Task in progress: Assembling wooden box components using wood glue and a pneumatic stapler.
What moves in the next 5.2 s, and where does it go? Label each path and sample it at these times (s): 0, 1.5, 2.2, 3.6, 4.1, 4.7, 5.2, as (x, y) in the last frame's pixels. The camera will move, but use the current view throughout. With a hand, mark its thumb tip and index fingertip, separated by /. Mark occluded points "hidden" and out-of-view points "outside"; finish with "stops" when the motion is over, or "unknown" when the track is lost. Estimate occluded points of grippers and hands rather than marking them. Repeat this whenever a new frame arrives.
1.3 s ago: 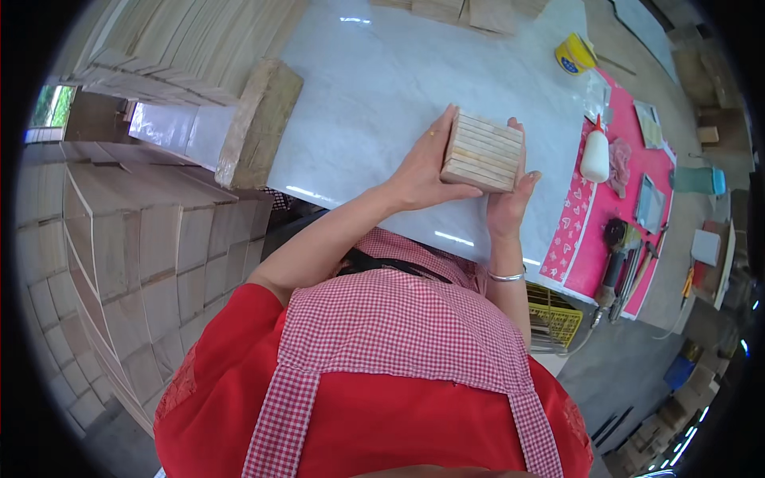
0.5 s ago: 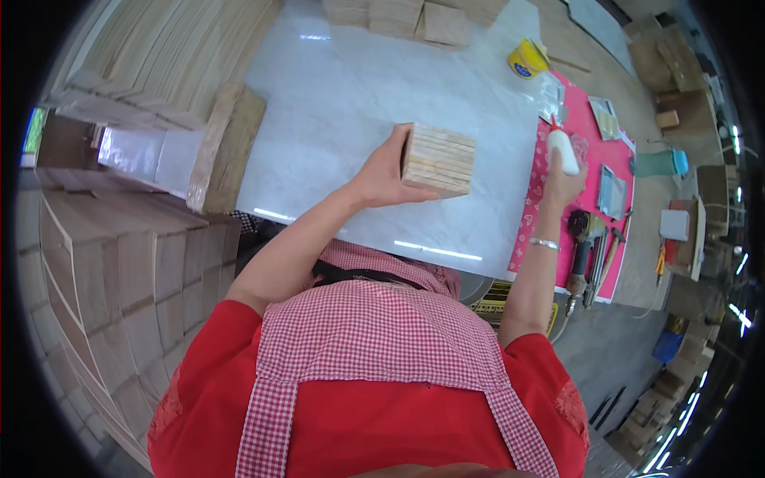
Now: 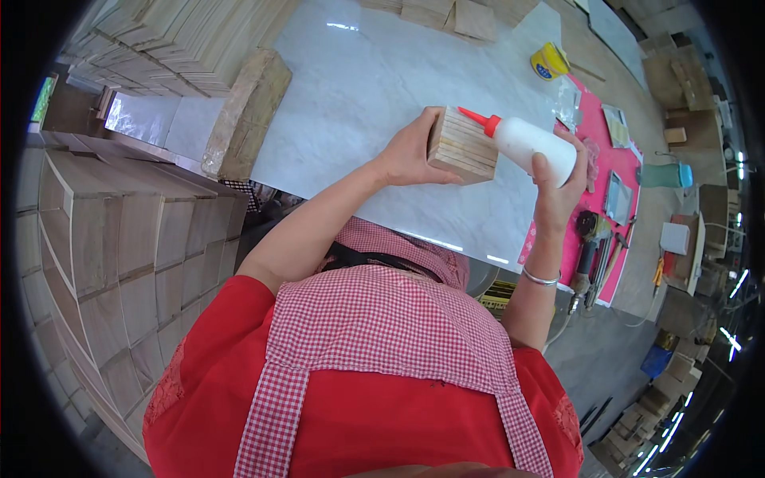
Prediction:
white glue bottle with red nozzle: (531, 147) (527, 145) (528, 150) (565, 178) (524, 157) (540, 171) (558, 183)
right hand: (534, 153)/(561, 135) (525, 149)/(554, 129) (528, 153)/(556, 135) (564, 176)/(587, 163) (527, 160)/(550, 140) (542, 172)/(568, 155) (559, 182)/(583, 165)

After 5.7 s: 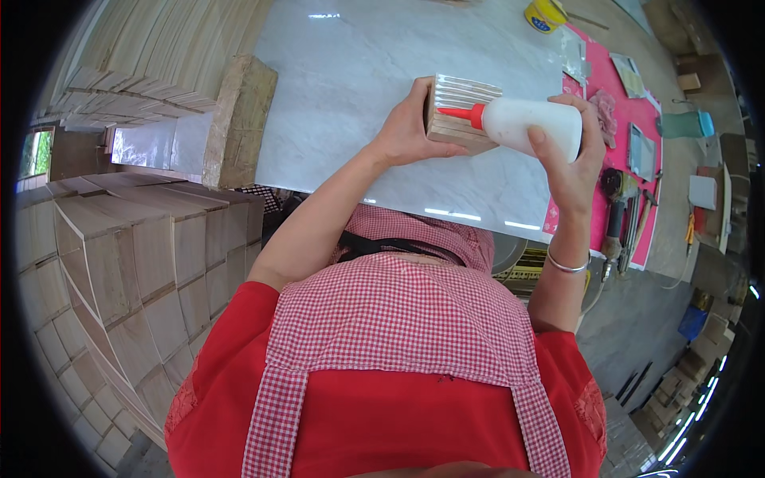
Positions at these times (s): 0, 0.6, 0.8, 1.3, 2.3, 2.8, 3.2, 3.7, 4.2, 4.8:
stack of small square wooden boards: (464, 116) (464, 113) (465, 112) (465, 112) (465, 113) (464, 113) (463, 113) (468, 94) (545, 34) (558, 30)
white glue bottle with red nozzle: (528, 127) (571, 149) (531, 135) (584, 160) (565, 161) (559, 158) (600, 164) (589, 111) stops
right hand: (532, 129)/(558, 104) (573, 147)/(597, 128) (537, 138)/(563, 113) (583, 158)/(607, 139) (569, 160)/(592, 139) (561, 159)/(584, 136) (599, 167)/(616, 165) (544, 113)/(578, 90) (540, 65)/(562, 44) (548, 86)/(560, 77)

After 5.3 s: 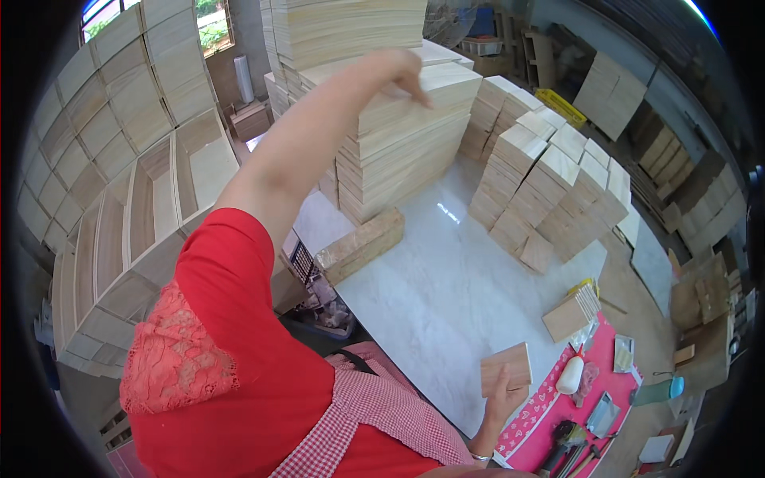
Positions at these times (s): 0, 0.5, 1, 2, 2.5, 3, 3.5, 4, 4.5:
small square wooden board: (506, 369) (501, 378) (499, 384) (489, 388) (468, 364) (460, 354) stops
long thin wooden plank: (430, 76) (418, 64) (445, 68) (400, 292) (422, 310) (436, 318) stops
left hand: (433, 113)/(411, 76) (430, 84)/(414, 71) (437, 48)/(440, 44) (402, 341)/(436, 321) (438, 368)/(480, 334) (450, 373)/(489, 334) (449, 373)/(486, 334) stops
right hand: (507, 367)/(512, 361) (501, 375)/(507, 369) (500, 380)/(505, 373) (483, 390)/(481, 389) (456, 369)/(484, 356) (440, 360)/(477, 345) stops

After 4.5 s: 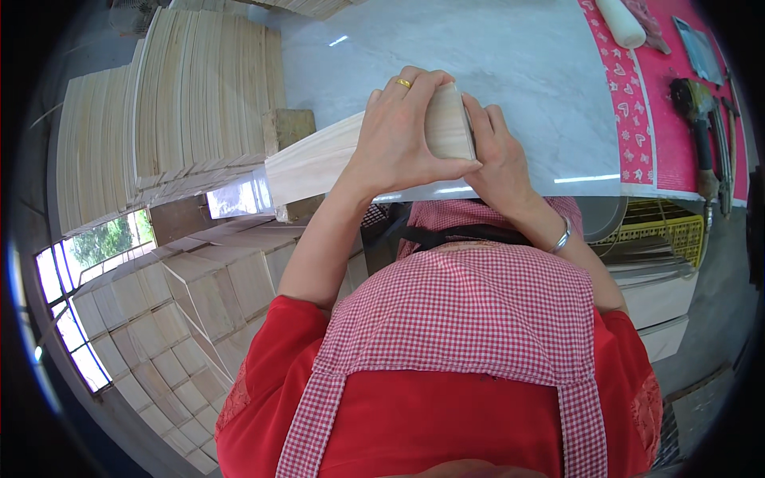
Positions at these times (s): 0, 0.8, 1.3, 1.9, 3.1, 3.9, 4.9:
long thin wooden plank: (367, 146) (365, 145) (365, 141) (366, 146) (377, 121) (384, 121) (382, 132)
yellow and black pneumatic stapler: (700, 125) (700, 125) (700, 125) (700, 125) (624, 98) (559, 115) (517, 29)
left hand: (464, 162)/(448, 81) (459, 158)/(444, 84) (457, 162)/(444, 84) (459, 156)/(445, 84) (476, 146)/(455, 70) stops
right hand: (461, 153)/(470, 97) (466, 206)/(473, 153) (457, 172)/(471, 84) (590, 156)/(592, 132) (641, 149)/(645, 115) (575, 178)/(577, 127) (544, 80)/(543, 35)

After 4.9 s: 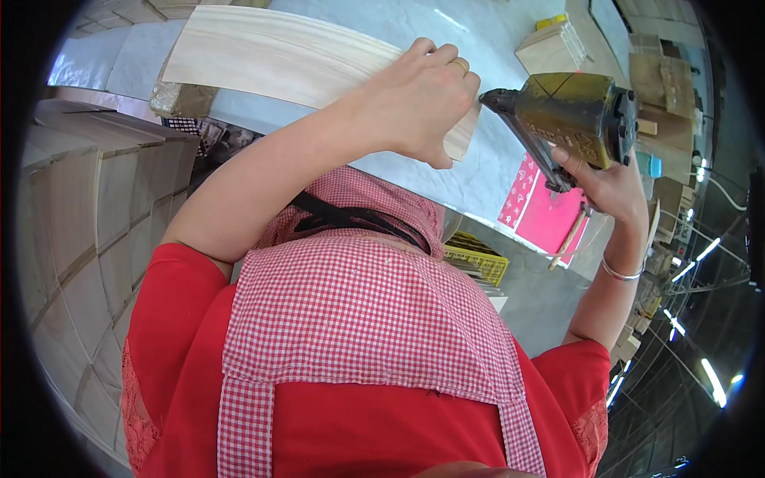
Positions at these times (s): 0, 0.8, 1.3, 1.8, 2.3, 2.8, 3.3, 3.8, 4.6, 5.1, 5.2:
small square wooden board: hidden hidden hidden (549, 73) (512, 127) (509, 143) (509, 179) (471, 142) (474, 147) stops
long thin wooden plank: (329, 67) (399, 43) (401, 90) (387, 94) (387, 94) (387, 94) (376, 93) (382, 85) stops
yellow and black pneumatic stapler: (567, 119) (570, 201) (566, 212) stops
left hand: (439, 147)/(454, 92) (440, 36)/(415, 23) (368, 83)/(364, 81) (340, 146)/(342, 141) (486, 181)/(496, 113) (485, 158)/(482, 135) (450, 172)/(484, 130) (464, 178)/(512, 121) (465, 173)/(506, 120) stops
right hand: (553, 153)/(565, 128) (558, 217)/(576, 202) (548, 124)/(580, 132) (526, 66)/(553, 83) (510, 141)/(530, 146) (497, 156)/(516, 145) (486, 195)/(526, 165) (457, 175)/(488, 118) stops

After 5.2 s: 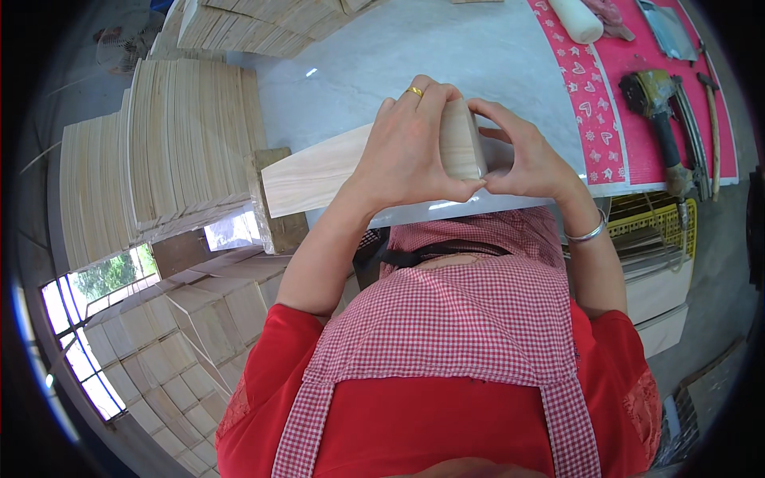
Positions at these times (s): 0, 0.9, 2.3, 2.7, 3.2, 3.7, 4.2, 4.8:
long thin wooden plank: (369, 159) (369, 156) (371, 158) (368, 157) (367, 153) stops
yellow and black pneumatic stapler: (657, 116) (657, 116) (657, 116) (657, 116) (655, 109) (664, 69) (522, 63) (513, 51)
left hand: (467, 180)/(456, 98) (468, 179)/(455, 99) (472, 179)/(455, 97) (473, 172)/(455, 94) (479, 172)/(462, 91) stops
right hand: (486, 179)/(469, 102) (479, 186)/(480, 156) (589, 11)/(596, 3) (477, 163)/(476, 122) (656, 135)/(677, 108) (668, 112)/(677, 103) (557, 107)/(557, 55) (556, 99)/(544, 43)

